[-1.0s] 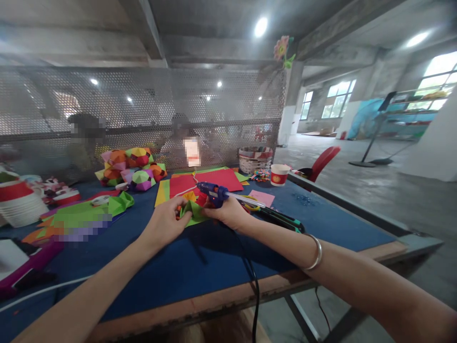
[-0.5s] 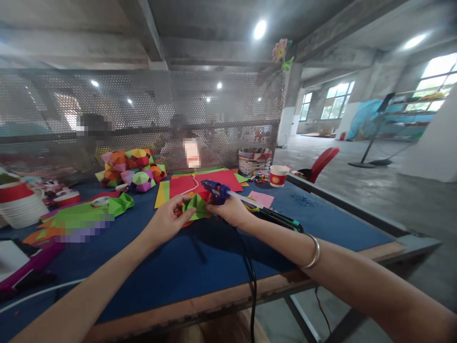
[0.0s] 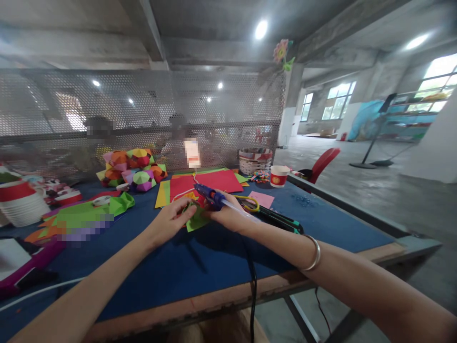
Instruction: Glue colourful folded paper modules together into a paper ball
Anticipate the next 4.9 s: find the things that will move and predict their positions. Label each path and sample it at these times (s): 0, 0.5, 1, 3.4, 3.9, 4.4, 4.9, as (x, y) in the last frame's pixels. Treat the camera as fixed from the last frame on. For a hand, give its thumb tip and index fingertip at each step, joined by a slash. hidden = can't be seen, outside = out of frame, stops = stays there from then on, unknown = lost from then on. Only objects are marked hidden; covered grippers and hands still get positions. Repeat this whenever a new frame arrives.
left hand: (197, 208)/(196, 214) (195, 218)/(193, 205) (195, 215)/(195, 199) (189, 213)/(191, 216) (194, 214)/(196, 214) (202, 207)/(197, 208) (204, 209)/(198, 211)

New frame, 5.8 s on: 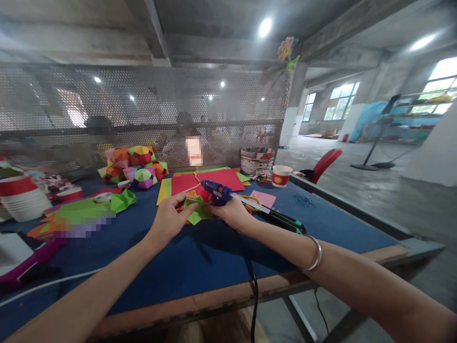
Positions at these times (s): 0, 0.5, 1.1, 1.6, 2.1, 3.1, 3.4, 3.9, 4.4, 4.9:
left hand: (200, 204)/(198, 205) (207, 207)/(199, 206) (206, 203)/(198, 205) (205, 202)/(197, 204) (205, 207)/(198, 209) (207, 206)/(200, 206) (206, 207)/(202, 208) (205, 206)/(200, 209) (206, 206)/(200, 209) (196, 217)/(196, 220)

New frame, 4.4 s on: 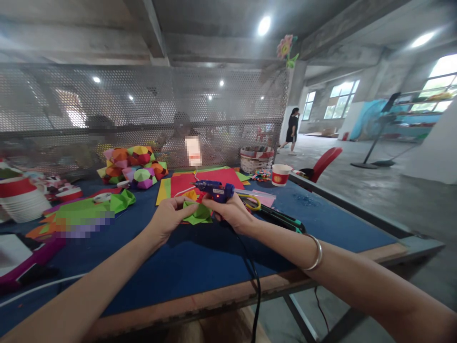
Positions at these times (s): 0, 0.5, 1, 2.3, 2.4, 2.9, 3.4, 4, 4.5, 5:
blue hot glue gun: (216, 191) (213, 196) (213, 196) (218, 192) (217, 192) (214, 195) (213, 195) (215, 194) (215, 195) (212, 204)
partly assembled green, red and orange paper ball: (198, 208) (197, 214) (197, 213) (195, 207) (195, 208) (195, 208) (195, 208) (196, 210) (189, 206) (187, 207)
left hand: (205, 206)/(199, 209) (195, 216)/(195, 220) (195, 212)/(194, 216) (208, 208)/(202, 209) (208, 208)/(201, 209) (210, 214)/(201, 214) (209, 214)/(200, 214) (204, 216)/(201, 216) (192, 200)/(185, 201) (189, 202)/(184, 202)
right hand: (200, 202)/(205, 203) (199, 213)/(205, 208) (199, 207)/(203, 207) (197, 204)/(208, 203) (198, 205)/(207, 205) (202, 209)/(205, 202) (200, 207)/(207, 202) (198, 204)/(206, 199) (201, 201)/(206, 205) (200, 210)/(211, 217)

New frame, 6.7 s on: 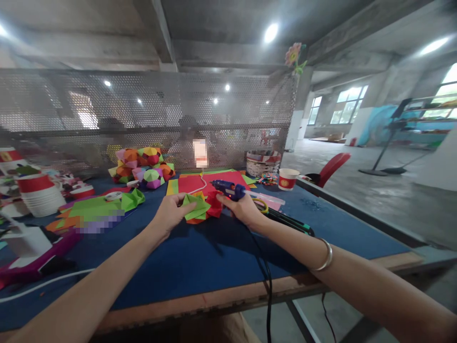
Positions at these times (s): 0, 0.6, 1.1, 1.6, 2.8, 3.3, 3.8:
blue hot glue gun: (230, 190) (223, 196) (221, 199) (219, 201) (222, 197) stops
partly assembled green, red and orange paper ball: (201, 206) (204, 215) stops
left hand: (206, 204)/(199, 203) (215, 219)/(210, 216) (216, 221)/(210, 217) (212, 219)/(209, 217) (205, 211)/(203, 215) (203, 213)/(206, 215) (203, 208)/(206, 210)
right hand: (215, 196)/(216, 199) (205, 209)/(212, 209) (206, 209)/(211, 208) (207, 209)/(208, 205) (206, 209)/(211, 208) (209, 211)/(212, 208) (208, 207)/(214, 208)

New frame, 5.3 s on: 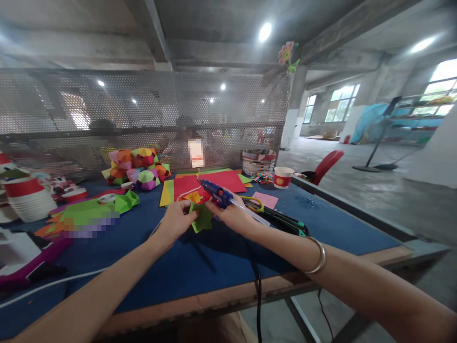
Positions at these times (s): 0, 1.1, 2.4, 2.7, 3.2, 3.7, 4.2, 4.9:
blue hot glue gun: (218, 194) (214, 204) (214, 204) (214, 204) (220, 195) (219, 195) (214, 202) (215, 200)
left hand: (202, 211)/(199, 214) (194, 201)/(190, 204) (192, 201)/(188, 207) (193, 200)/(187, 202) (194, 199)/(187, 202) (206, 215)/(203, 216) (202, 220)/(200, 222) (204, 218)/(204, 217)
right hand: (206, 203)/(211, 202) (202, 211)/(210, 216) (202, 211)/(212, 217) (203, 209)/(213, 216) (206, 202)/(209, 204) (199, 208)/(208, 207) (203, 214)/(205, 212) (200, 208)/(201, 205)

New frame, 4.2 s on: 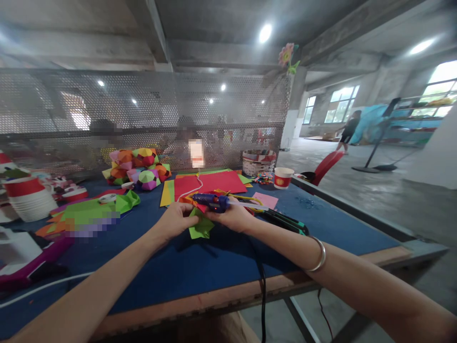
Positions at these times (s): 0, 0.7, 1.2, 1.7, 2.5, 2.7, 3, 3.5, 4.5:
partly assembled green, red and orange paper ball: (199, 217) (200, 214) (199, 214) (200, 212) (199, 213) (200, 213) (199, 214) (196, 207) (200, 211)
left hand: (202, 220)/(201, 222) (204, 218)/(204, 217) (204, 214)/(203, 216) (205, 208)/(198, 216) (212, 217)/(208, 216) (208, 218)/(205, 219) (204, 215)/(203, 218) (202, 201)/(197, 203) (213, 214)/(207, 214)

